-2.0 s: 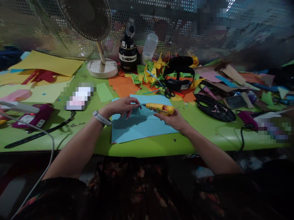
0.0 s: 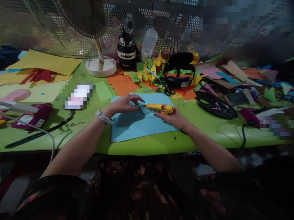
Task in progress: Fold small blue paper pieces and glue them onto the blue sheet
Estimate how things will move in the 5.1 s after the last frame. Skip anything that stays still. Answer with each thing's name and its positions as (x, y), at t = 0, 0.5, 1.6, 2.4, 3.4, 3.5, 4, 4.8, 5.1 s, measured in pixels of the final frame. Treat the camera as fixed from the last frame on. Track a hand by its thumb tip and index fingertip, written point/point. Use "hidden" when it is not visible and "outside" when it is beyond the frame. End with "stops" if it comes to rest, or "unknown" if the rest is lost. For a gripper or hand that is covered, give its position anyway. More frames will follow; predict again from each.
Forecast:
yellow hot glue gun: (160, 108) (160, 108) (160, 108) (160, 108) (206, 117) (209, 116) (207, 112) stops
left hand: (141, 110)/(144, 103) (141, 110)/(144, 103) (141, 110)/(144, 103) (141, 110)/(144, 103) (140, 103)/(142, 91) (139, 100)/(141, 90) (131, 90)/(133, 86) (107, 84)/(107, 86) (108, 85)/(108, 87)
right hand: (154, 116)/(153, 111) (154, 116)/(153, 111) (154, 115)/(153, 111) (154, 115)/(153, 111) (201, 124)/(207, 109) (204, 123)/(211, 108) (212, 117)/(216, 108) (200, 114)/(215, 106) (198, 115)/(207, 111)

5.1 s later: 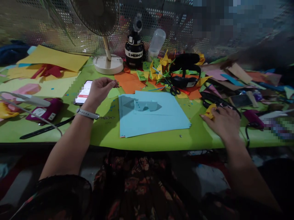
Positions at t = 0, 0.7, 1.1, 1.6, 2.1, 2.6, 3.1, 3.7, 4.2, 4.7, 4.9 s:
folded blue paper piece with dots: (146, 106) (146, 106) (146, 106) (146, 106) (147, 105) (149, 105) (151, 103) stops
left hand: (118, 82)/(117, 84) (119, 80)/(116, 83) (108, 73)/(110, 80) (111, 74)/(112, 81) (118, 79)/(119, 85) (145, 106)/(149, 98) (147, 104)/(150, 94) stops
right hand: (203, 115)/(211, 111) (210, 103)/(213, 100) (129, 122)/(127, 108) (110, 124)/(108, 112) (135, 110)/(130, 100) (156, 105)/(150, 99) (157, 103)/(149, 97) (156, 107)/(149, 98) (155, 109)/(148, 99) (152, 111)/(148, 100) (157, 106)/(152, 96)

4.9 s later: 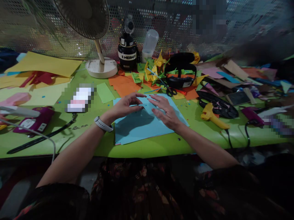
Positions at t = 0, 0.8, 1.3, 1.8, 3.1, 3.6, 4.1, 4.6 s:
folded blue paper piece with dots: (147, 107) (150, 113) (152, 113) (149, 113) (152, 116) (143, 109) (146, 100) (143, 103)
left hand: (144, 108)/(145, 98) (147, 115)/(152, 101) (145, 114)/(149, 101) (143, 115)/(149, 102) (144, 117)/(151, 102) (143, 113)/(148, 97) (155, 116)/(154, 114) (151, 111)/(149, 110)
right hand: (152, 111)/(147, 100) (150, 109)/(149, 95) (172, 94)/(167, 105) (148, 115)/(147, 103) (161, 100)/(159, 108) (149, 110)/(151, 110) (157, 99)/(157, 103) (153, 103)/(154, 107)

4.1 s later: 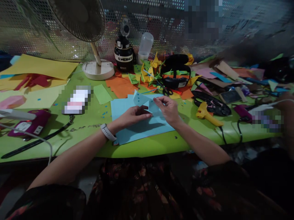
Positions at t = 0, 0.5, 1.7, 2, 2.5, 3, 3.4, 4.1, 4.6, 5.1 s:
yellow hot glue gun: (204, 112) (204, 112) (203, 111) (203, 111) (200, 99) (178, 104) (163, 107) stops
folded blue paper piece with dots: (143, 100) (140, 103) (136, 100) (135, 99) (133, 97) stops
left hand: (152, 116)/(151, 114) (148, 111)/(146, 110) (144, 105)/(141, 106) stops
right hand: (154, 99)/(154, 103) (150, 103)/(151, 107) (204, 117)/(206, 108) (205, 119)/(206, 112) (188, 104)/(191, 101) unknown

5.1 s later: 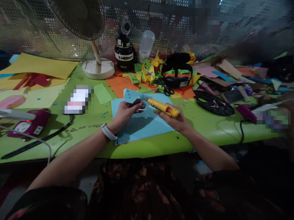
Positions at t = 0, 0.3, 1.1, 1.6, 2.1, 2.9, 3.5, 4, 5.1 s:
yellow hot glue gun: (164, 107) (164, 108) (164, 108) (163, 108) (163, 108) (162, 109) (209, 107) (204, 110) (203, 111)
folded blue paper piece with dots: (135, 97) (135, 97) (135, 97) (135, 97) (135, 97) (135, 97) (123, 84) (109, 74) (90, 67)
left hand: (145, 103)/(142, 104) (145, 104)/(142, 104) (145, 104)/(142, 104) (145, 104)/(142, 104) (145, 104)/(142, 103) (145, 104)/(141, 103) (132, 91)/(130, 90) (119, 80)/(116, 81) (102, 69)/(100, 71)
right hand: (158, 113)/(164, 115) (157, 113)/(165, 115) (157, 113)/(165, 116) (156, 113)/(165, 116) (156, 113)/(165, 116) (155, 114)/(165, 116) (202, 112)/(211, 105) (201, 115)/(206, 100) (204, 102)/(206, 101)

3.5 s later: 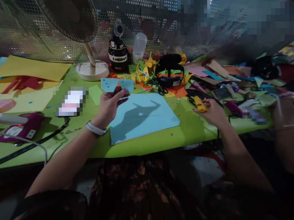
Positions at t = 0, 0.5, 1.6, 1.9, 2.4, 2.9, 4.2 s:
yellow hot glue gun: (200, 105) (196, 107) (195, 108) (192, 110) stops
folded blue paper piece with dots: (117, 85) (103, 76) (84, 69) (85, 70) (84, 70) (82, 69) (87, 71)
left hand: (127, 91)/(124, 91) (113, 81)/(111, 82) (96, 71)/(95, 73) (97, 73)/(95, 74) (95, 74)/(91, 75) (93, 73)/(87, 74) (96, 75)/(93, 75)
right hand: (194, 110)/(202, 102) (194, 112)/(197, 98) (195, 100)/(197, 99) (145, 108)/(143, 99) (106, 132)/(104, 117) (97, 131)/(99, 117) (111, 113)/(102, 109)

